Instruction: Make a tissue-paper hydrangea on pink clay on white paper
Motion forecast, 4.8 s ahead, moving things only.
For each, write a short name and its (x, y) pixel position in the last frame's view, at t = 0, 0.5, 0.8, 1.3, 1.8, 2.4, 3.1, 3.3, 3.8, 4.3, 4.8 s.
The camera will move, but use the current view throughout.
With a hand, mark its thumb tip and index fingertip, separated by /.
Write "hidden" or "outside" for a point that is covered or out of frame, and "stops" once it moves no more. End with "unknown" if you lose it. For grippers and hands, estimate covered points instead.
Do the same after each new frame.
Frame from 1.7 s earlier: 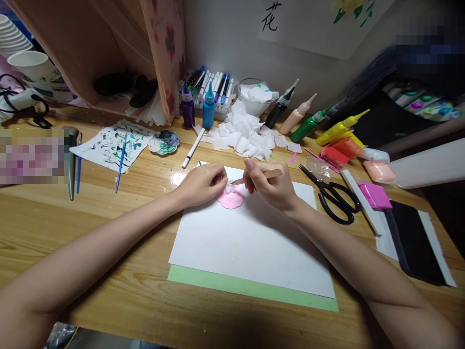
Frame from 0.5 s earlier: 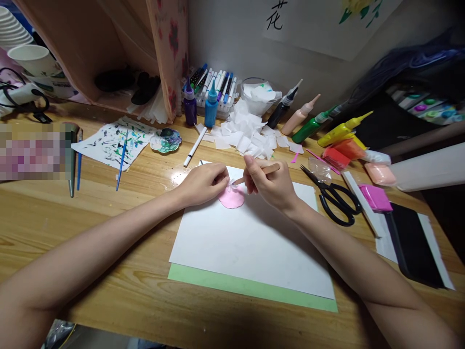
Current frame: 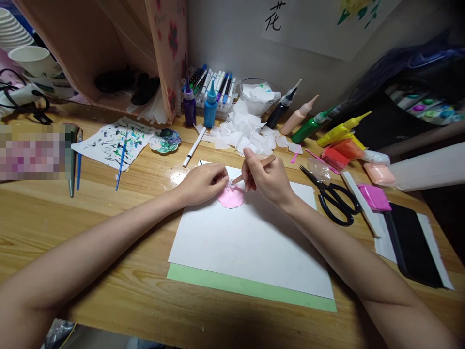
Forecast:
wooden craft stick: (254, 171) (253, 173) (292, 144) (261, 144) (266, 160) (236, 176) (242, 173) (251, 182) (251, 205) (251, 194) (254, 185)
small white tissue piece: hidden hidden hidden hidden (241, 167) (217, 173) (226, 175) (231, 184) stops
left hand: (227, 179)/(222, 185) (226, 179)/(223, 184) (222, 169)/(226, 172) (221, 167)/(227, 168) (231, 174)/(228, 165) (215, 164)/(206, 172) (221, 183)/(219, 185) (222, 182)/(220, 184) stops
right hand: (243, 150)/(247, 185) (239, 156)/(246, 189) (281, 126)/(269, 156) (260, 152)/(254, 158) (251, 163)/(254, 162) (223, 189)/(228, 184) (231, 180)/(233, 176) (250, 178)/(239, 178) (252, 205)/(251, 215) (250, 185)/(250, 205) (251, 169)/(253, 200)

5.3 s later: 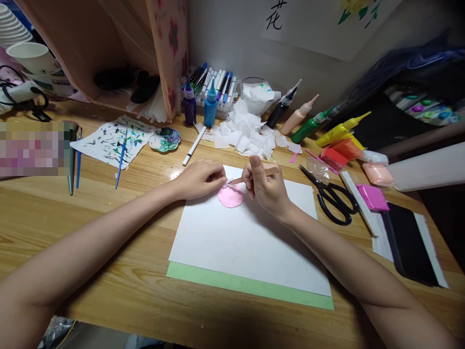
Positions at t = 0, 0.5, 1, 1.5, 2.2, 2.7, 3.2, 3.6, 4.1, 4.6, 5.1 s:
wooden craft stick: (254, 176) (253, 181) (252, 178) (263, 145) (249, 134) (274, 151) (265, 175) (286, 198) (271, 190) (267, 190) (253, 164)
small white tissue piece: hidden hidden hidden hidden (242, 144) (248, 154) (246, 188) (243, 187) (237, 183) stops
left hand: (225, 180)/(220, 184) (225, 180)/(221, 184) (225, 178)/(221, 184) (222, 167)/(219, 178) (222, 167)/(220, 176) (224, 165)/(222, 164) (239, 186)/(236, 188) (237, 184)/(234, 185) (209, 165)/(217, 166) (208, 168)/(218, 166) (207, 169)/(218, 166)
right hand: (250, 159)/(252, 192) (252, 164)/(251, 197) (246, 161)/(251, 195) (253, 153)/(254, 149) (250, 141)/(243, 146) (257, 155)/(263, 154) (254, 182)/(258, 178) (299, 188)/(279, 211) (278, 178)/(264, 201) (269, 178)/(260, 200) (241, 147)/(252, 181)

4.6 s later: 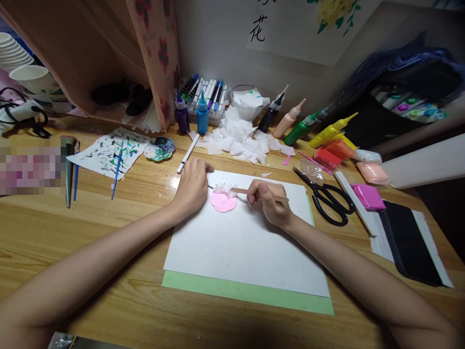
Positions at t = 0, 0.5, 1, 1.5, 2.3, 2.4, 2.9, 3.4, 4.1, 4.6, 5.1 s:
wooden craft stick: (259, 195) (242, 171) (256, 181) (250, 176) (253, 179) (256, 182) (241, 176) (258, 137) (257, 158) (269, 182) (235, 213)
small white tissue piece: hidden hidden hidden hidden hidden hidden hidden hidden (230, 159) (205, 182) (204, 208)
left hand: (202, 175)/(212, 173) (202, 176)/(212, 173) (202, 175)/(212, 172) (203, 176)/(212, 172) (203, 174)/(212, 173) (202, 174)/(212, 173) (202, 176)/(212, 173) (201, 177)/(212, 174) (219, 175)/(216, 164) (205, 176)/(203, 179) (208, 201)/(207, 203)
right hand: (260, 183)/(253, 205) (229, 155)/(243, 187) (252, 162)/(256, 196) (242, 158)/(249, 192) (250, 159)/(250, 191) (255, 160)/(253, 193) (230, 155)/(238, 188) (246, 150)/(249, 147) (242, 159)/(248, 158) (262, 164)/(241, 182) (231, 214)/(232, 220)

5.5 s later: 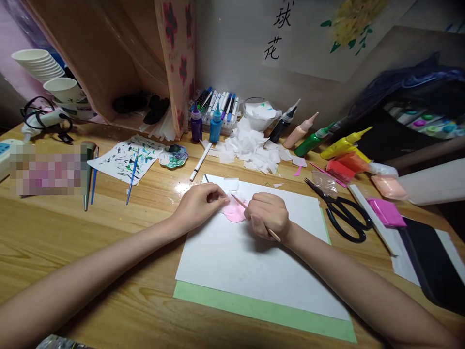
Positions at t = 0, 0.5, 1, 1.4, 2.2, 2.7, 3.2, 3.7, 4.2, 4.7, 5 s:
wooden craft stick: (256, 218) (253, 228) (255, 210) (258, 193) (256, 193) (257, 205) (257, 197) (257, 194) (273, 183) (258, 232) (250, 228)
small white tissue piece: (231, 184) (231, 184) (231, 184) (231, 184) (231, 184) (231, 184) (231, 184) (231, 184) (231, 184) (229, 186) (220, 185)
left hand: (228, 200)/(226, 202) (231, 196)/(227, 198) (228, 194)/(226, 198) (228, 193)/(227, 198) (229, 194)/(228, 195) (227, 192)/(227, 190) (227, 194)/(228, 190) (226, 192)/(227, 188) (228, 183)/(226, 178) (223, 179)/(223, 181) (217, 179)/(214, 181)
right hand: (254, 216)/(252, 226) (248, 231)/(251, 238) (252, 201)/(252, 223) (244, 183)/(250, 206) (246, 183)/(251, 207) (240, 199)/(248, 216) (245, 187)/(249, 211) (243, 182)/(249, 207) (286, 159)/(270, 191) (257, 230)/(253, 240) (246, 230)/(246, 235)

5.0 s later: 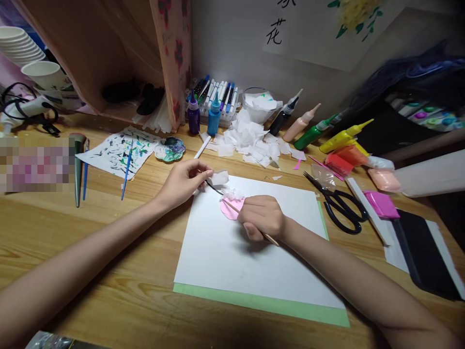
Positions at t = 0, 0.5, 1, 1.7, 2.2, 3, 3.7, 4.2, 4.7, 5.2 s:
wooden craft stick: (250, 222) (256, 215) (251, 220) (257, 211) (259, 205) (261, 206) (255, 196) (254, 199) (283, 186) (278, 176)
small white tissue piece: (219, 178) (226, 201) (227, 198) (227, 196) (228, 194) (229, 195) (229, 196) (228, 196) (235, 198) (235, 198)
left hand: (215, 172)/(212, 175) (219, 194)/(219, 197) (220, 191)/(220, 193) (222, 196)/(223, 191) (222, 199)/(224, 190) (222, 199)/(225, 191) (226, 197)/(226, 191) (219, 190)/(224, 190) (217, 185)/(220, 186) (225, 148)/(222, 147)
right hand: (247, 224)/(246, 229) (256, 213)/(249, 225) (247, 219)/(246, 228) (256, 201)/(252, 221) (258, 189)/(254, 217) (258, 189)/(252, 218) (248, 177)/(251, 210) (250, 180)/(253, 213) (286, 163)/(273, 198) (290, 155)/(273, 182)

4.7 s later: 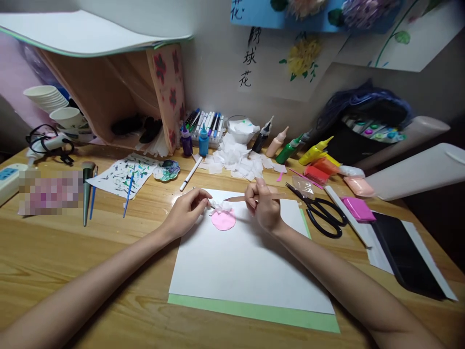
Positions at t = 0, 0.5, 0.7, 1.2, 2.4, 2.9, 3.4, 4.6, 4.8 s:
wooden craft stick: (258, 197) (258, 189) (259, 192) (249, 196) (231, 210) (235, 213) (235, 216) (235, 216) (232, 209)
white paper sheet: (248, 251) (248, 251) (248, 251) (256, 256) (228, 241) stops
flat pink clay disc: (223, 219) (223, 219) (223, 219) (234, 235) (221, 228) stops
small white tissue piece: hidden (217, 162) (216, 162) (209, 229) (224, 230) stops
left hand: (207, 200)/(210, 200) (215, 167)/(212, 166) (213, 165)/(210, 166) (208, 226)/(211, 230) (222, 221)/(221, 225) stops
right hand: (257, 178)/(253, 208) (266, 171)/(256, 194) (266, 175)/(258, 200) (257, 166)/(260, 196) (212, 203)/(234, 227) (219, 205)/(238, 231) (216, 206)/(235, 233) (218, 204)/(237, 232) (218, 196)/(236, 228)

